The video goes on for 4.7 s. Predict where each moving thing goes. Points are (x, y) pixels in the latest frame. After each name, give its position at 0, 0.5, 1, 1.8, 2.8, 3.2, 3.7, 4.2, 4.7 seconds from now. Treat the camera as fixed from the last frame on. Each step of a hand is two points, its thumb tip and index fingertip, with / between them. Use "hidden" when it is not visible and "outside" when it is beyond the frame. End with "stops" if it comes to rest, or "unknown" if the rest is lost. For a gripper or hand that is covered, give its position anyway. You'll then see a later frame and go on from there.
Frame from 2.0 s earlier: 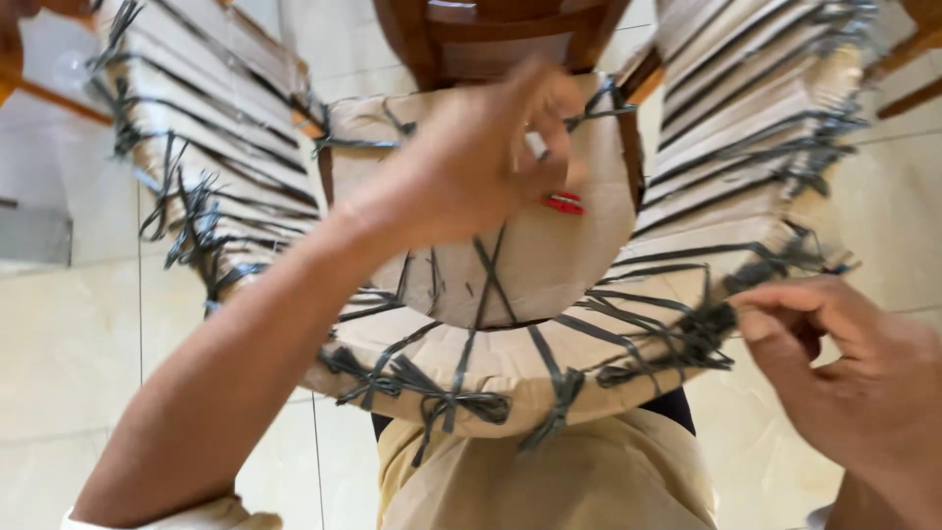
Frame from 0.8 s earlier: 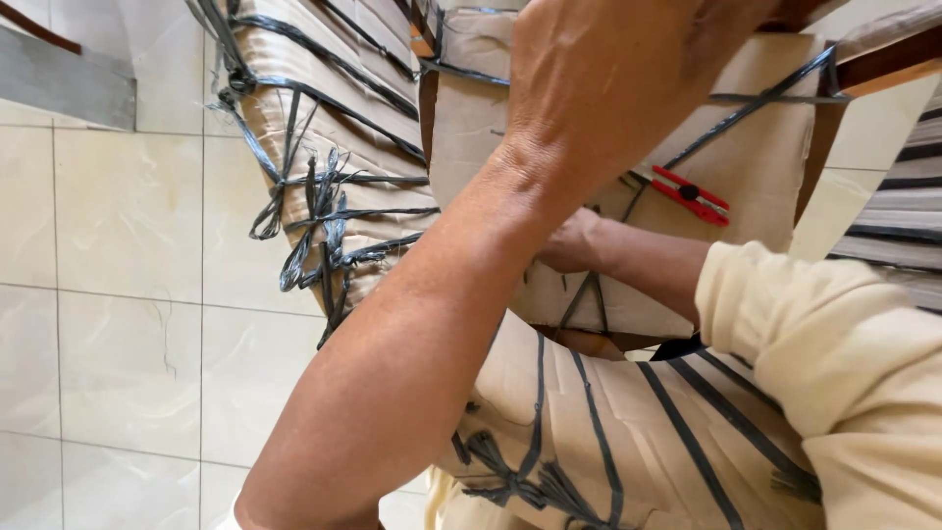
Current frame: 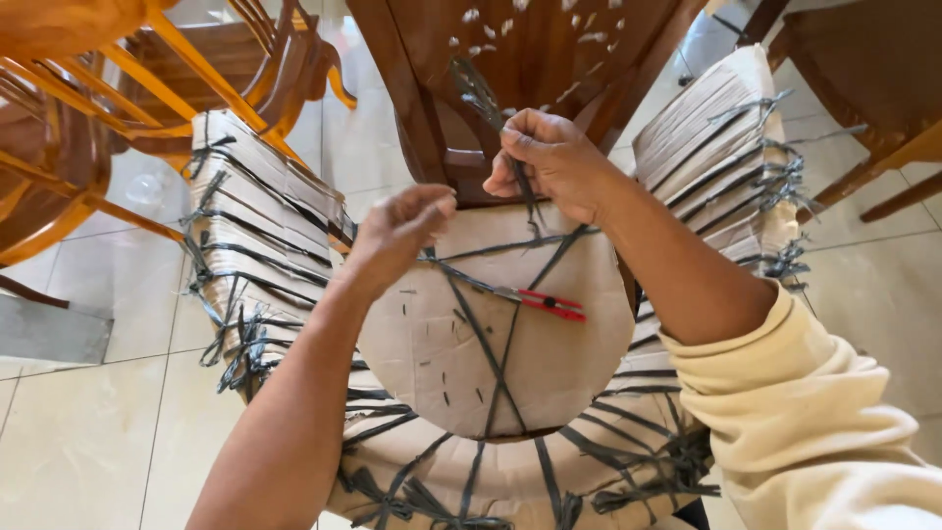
black plastic raffia string: (499, 125) (526, 132) (557, 128) (520, 173) (432, 198) (394, 178) (415, 186) (438, 194) (412, 166)
left hand: (447, 209)/(449, 197) (504, 282)/(509, 248) (473, 229)/(472, 233) (441, 216)/(432, 252) (389, 199)/(398, 221) (256, 198)/(284, 207) (336, 187)/(307, 179) (401, 201)/(406, 217) (288, 196)/(295, 207)
right hand: (507, 134)/(510, 139) (538, 97)/(536, 109) (577, 79)/(577, 87) (617, 99)/(615, 100) (471, 194)/(478, 204) (525, 158)/(525, 172) (519, 188)/(523, 195) (491, 181)/(494, 197) (546, 132)/(542, 142)

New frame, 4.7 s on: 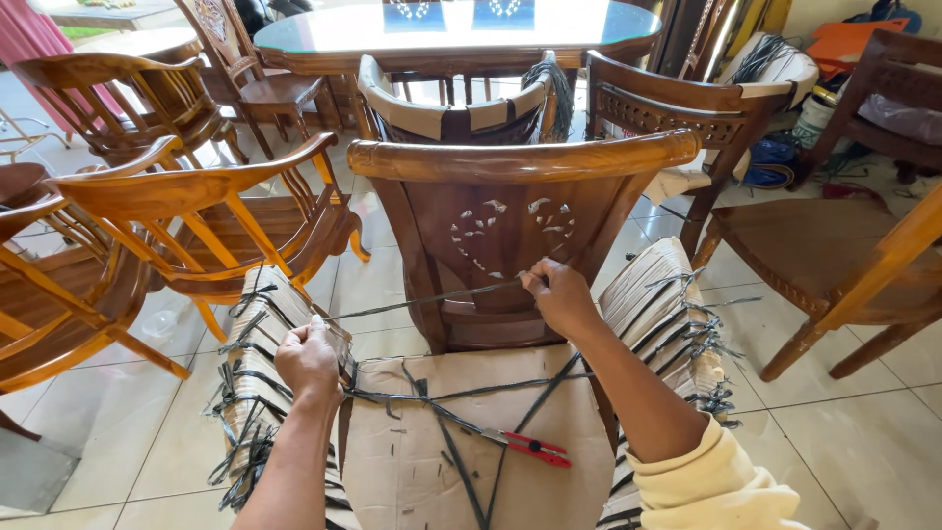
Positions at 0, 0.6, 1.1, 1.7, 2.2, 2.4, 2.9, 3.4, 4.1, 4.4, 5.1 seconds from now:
black plastic raffia string: (424, 299) (425, 297) (442, 426) (418, 441) (422, 446) (421, 446) (418, 444) (419, 440) (421, 458) (417, 458) (422, 444)
left hand: (319, 318)/(322, 327) (324, 315)/(319, 325) (465, 349)/(468, 336) (457, 343)/(456, 342) (469, 349)/(466, 342) (466, 348)/(464, 345) (459, 345)/(458, 343) (464, 346)/(461, 342) (467, 348)/(467, 348) (469, 354)/(466, 348) (461, 350)/(462, 349)
right hand: (528, 279)/(525, 286) (530, 263)/(532, 299) (458, 335)/(478, 365) (467, 337)/(464, 333) (467, 317)/(485, 348) (466, 322)/(486, 350) (468, 331)/(469, 342) (462, 319)/(486, 350) (468, 331)/(474, 339) (464, 325)/(484, 342) (466, 340)/(467, 341)

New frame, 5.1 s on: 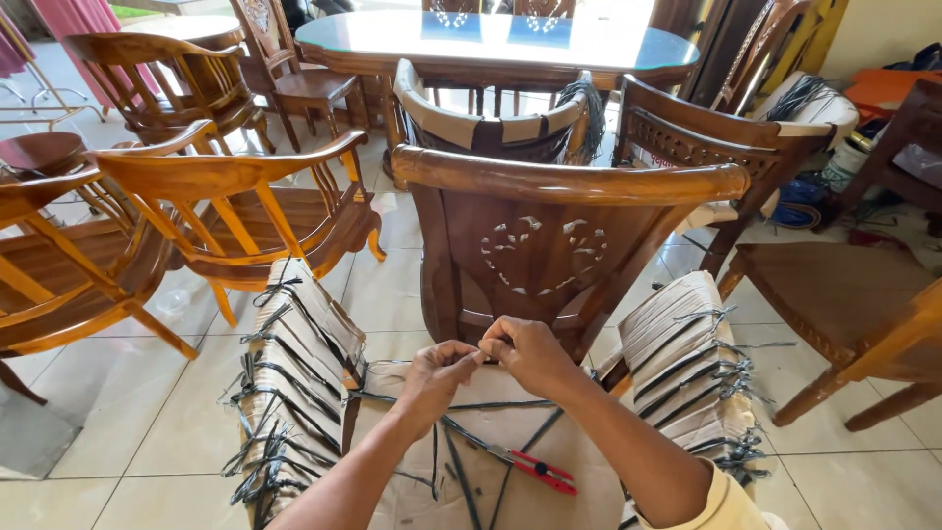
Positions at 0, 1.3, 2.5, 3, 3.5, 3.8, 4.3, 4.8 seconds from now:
black plastic raffia string: (434, 449) (430, 436) (417, 472) (590, 484) (606, 461) (787, 526) (822, 529) (787, 494)
left hand: (481, 359)/(482, 358) (475, 347)/(474, 343) (562, 505)/(560, 507) (564, 482)/(555, 476) (577, 420)/(569, 438) (637, 392)/(622, 419) (760, 481)/(779, 473) (764, 503)/(770, 505)
right hand: (487, 350)/(487, 351) (494, 332)/(496, 340) unknown

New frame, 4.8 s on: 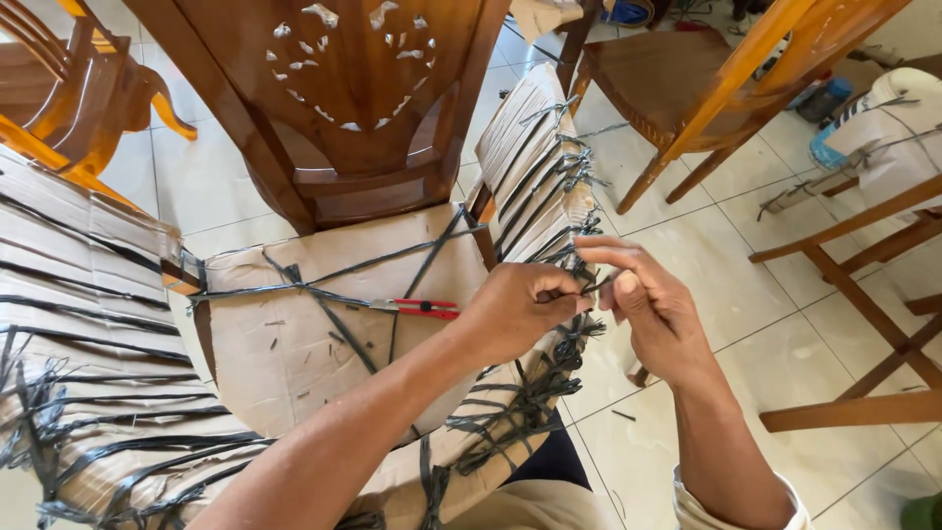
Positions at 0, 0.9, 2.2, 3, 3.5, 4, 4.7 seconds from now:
black plastic raffia string: (595, 287) (608, 309) (581, 288) (564, 295) (585, 307) (572, 300) (561, 310)
left hand: (577, 301)/(584, 301) (583, 307)/(590, 309) (547, 295)/(549, 300) (549, 279)/(549, 294) (556, 298)/(546, 319) (557, 298)/(552, 313) (548, 296)/(550, 310)
right hand: (612, 271)/(581, 257) (604, 318)/(602, 317) (609, 278)/(608, 284) (576, 309)/(577, 293) (619, 304)/(622, 304) (586, 310)/(577, 274) (578, 306)/(592, 310)

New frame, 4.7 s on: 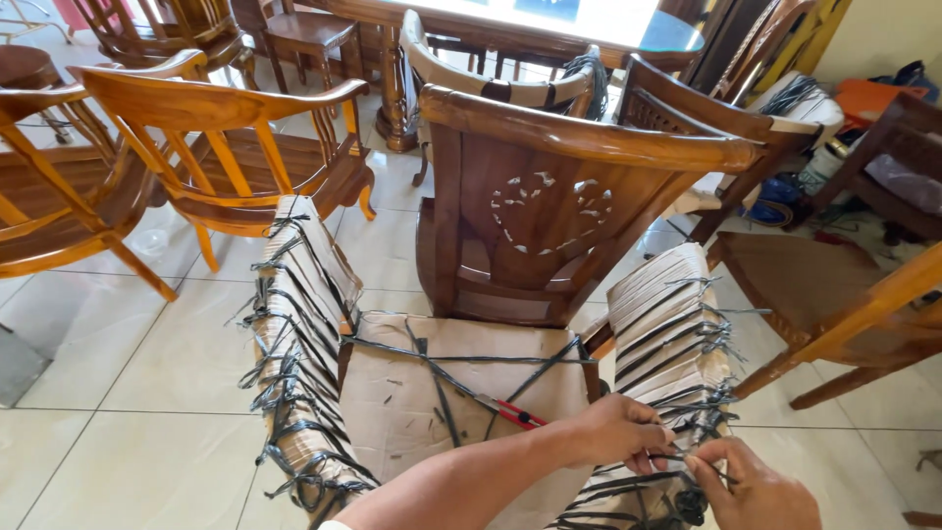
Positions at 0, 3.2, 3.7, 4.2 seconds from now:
black plastic raffia string: (677, 456) (731, 497) (743, 496) (748, 498)
left hand: (669, 437)/(667, 452) (661, 455)/(661, 461) (700, 453)/(676, 481) (717, 482)/(712, 493)
right hand: (694, 460)/(707, 470) (834, 499)/(830, 512) (788, 507)/(773, 515) (781, 506)/(771, 516)

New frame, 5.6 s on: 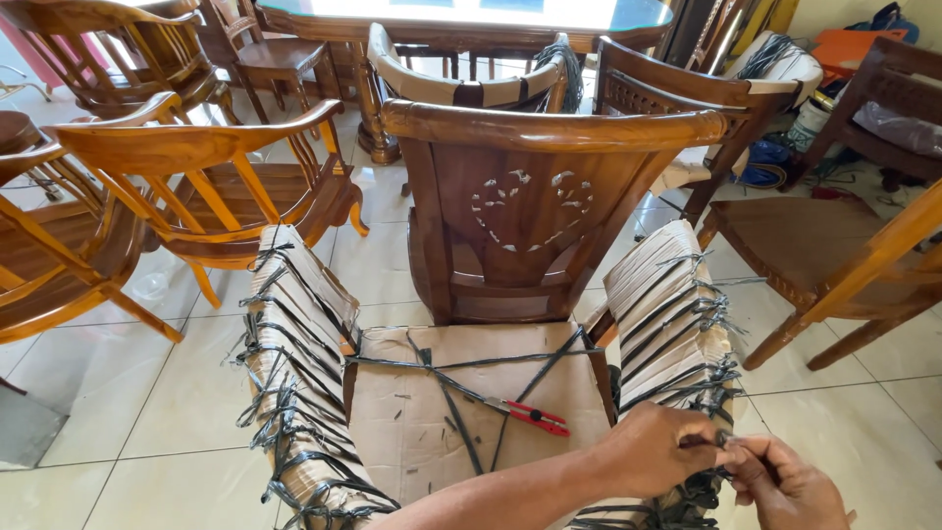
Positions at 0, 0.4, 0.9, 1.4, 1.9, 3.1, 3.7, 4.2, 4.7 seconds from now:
black plastic raffia string: (724, 442) (704, 431) (717, 425) (707, 451) (708, 457) (706, 454) (706, 460) (681, 456) hidden
left hand: (715, 456)/(710, 452) (701, 440)/(693, 414) (703, 456)/(695, 416) (691, 444)/(688, 412) (690, 456)/(698, 434) (675, 437)/(674, 437) (656, 447)/(656, 442) (549, 327)/(551, 316) (458, 289)/(446, 300)
right hand: (735, 453)/(725, 455) (719, 455)/(723, 449) (726, 449)/(736, 446) (731, 458)/(723, 446) (727, 463)/(720, 472) (710, 448)/(715, 453) (736, 460)/(735, 477) (664, 383)/(670, 379) (520, 409)/(527, 395)

